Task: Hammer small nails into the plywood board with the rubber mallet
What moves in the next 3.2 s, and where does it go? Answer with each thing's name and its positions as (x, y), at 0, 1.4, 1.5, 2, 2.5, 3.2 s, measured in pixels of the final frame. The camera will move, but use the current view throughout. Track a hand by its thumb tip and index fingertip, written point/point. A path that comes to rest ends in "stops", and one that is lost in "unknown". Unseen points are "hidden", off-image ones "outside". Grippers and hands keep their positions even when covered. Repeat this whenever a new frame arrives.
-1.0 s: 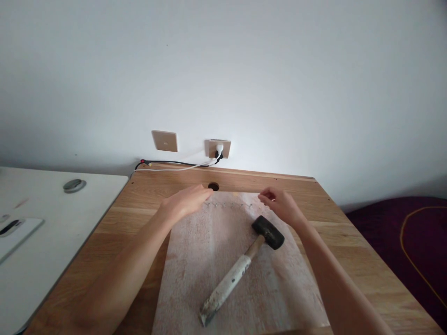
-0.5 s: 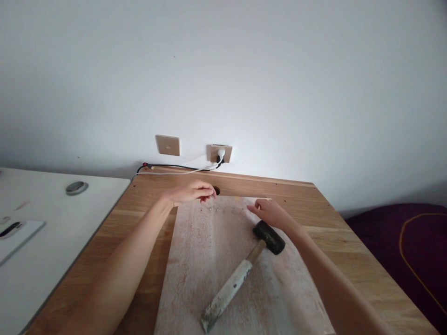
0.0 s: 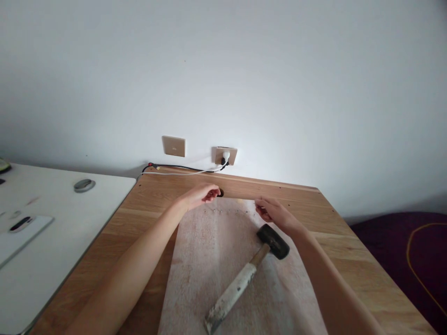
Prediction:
left hand: (220, 188)/(218, 194) (214, 174)/(206, 183) (218, 179)/(211, 188) (219, 211)/(220, 212) (228, 198)/(221, 207) (217, 193)/(215, 184)
right hand: (252, 198)/(260, 209) (246, 207)/(247, 214) (246, 199)/(251, 208) (237, 205)/(246, 214) (243, 197)/(243, 206) (229, 207)/(229, 211)

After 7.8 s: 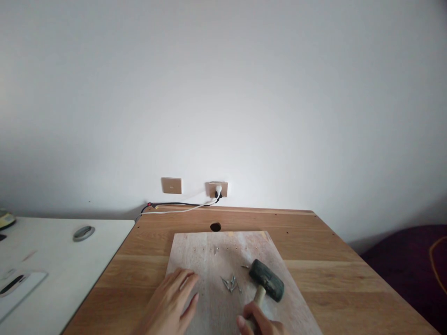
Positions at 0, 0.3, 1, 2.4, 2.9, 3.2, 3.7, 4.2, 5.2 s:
rubber mallet with white-wrapped handle: hidden hidden (295, 297) (292, 289) (296, 299) (298, 303) (295, 301) (276, 288) (286, 299)
small nail: (216, 249) (225, 248) (240, 245) (258, 244) (258, 247) (258, 247) hidden hidden hidden
left hand: (195, 292)/(203, 281) (217, 253)/(224, 252) (234, 246)/(241, 252) (257, 248)/(264, 239) (248, 265)/(253, 260) (247, 252)/(252, 257) (247, 246)/(253, 249) (243, 246)/(251, 237) (233, 251)/(239, 257)

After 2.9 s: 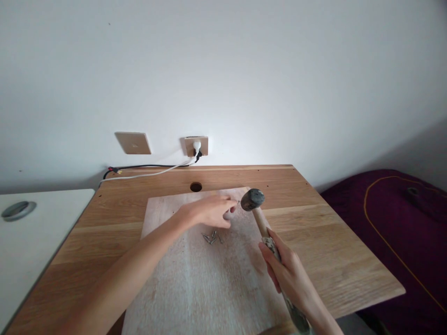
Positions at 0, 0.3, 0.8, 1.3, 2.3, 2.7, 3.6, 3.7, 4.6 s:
rubber mallet with white-wrapped handle: (269, 244) (270, 246) (268, 245) (252, 237) (260, 245) (260, 247) (248, 239) stops
left hand: (227, 220)/(232, 216) (226, 210)/(231, 213) (226, 204)/(232, 205) (223, 204)/(231, 195) (212, 211)/(218, 215) (213, 204)/(222, 207) (218, 205)/(220, 206) (217, 206)/(221, 204) (213, 223)/(221, 225)
right hand: (259, 242)/(257, 233) (261, 246)/(258, 241) (260, 245)/(257, 238) (243, 236)/(242, 227) (252, 246)/(251, 235) (251, 248)/(250, 236) (238, 238)/(239, 229) stops

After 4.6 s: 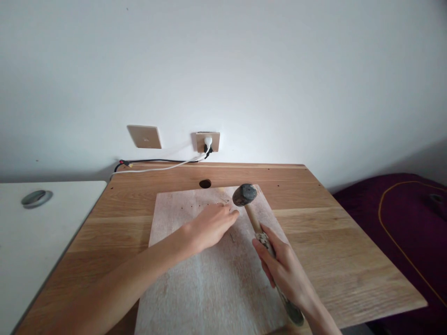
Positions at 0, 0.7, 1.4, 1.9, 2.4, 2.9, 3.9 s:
rubber mallet with white-wrapped handle: (262, 240) (262, 244) (245, 239) (248, 238) (250, 239) (246, 239) (237, 240)
left hand: (223, 220)/(231, 222) (216, 202)/(221, 204) (211, 203)/(212, 196) (218, 230)/(220, 236) (206, 203)/(211, 204) (207, 202)/(210, 204) (203, 206)/(204, 199)
right hand: (253, 238)/(252, 227) (253, 243)/(250, 234) (236, 237)/(235, 226) (238, 238)/(237, 229) (241, 239)/(239, 228) (235, 240)/(235, 229) (229, 242)/(228, 229)

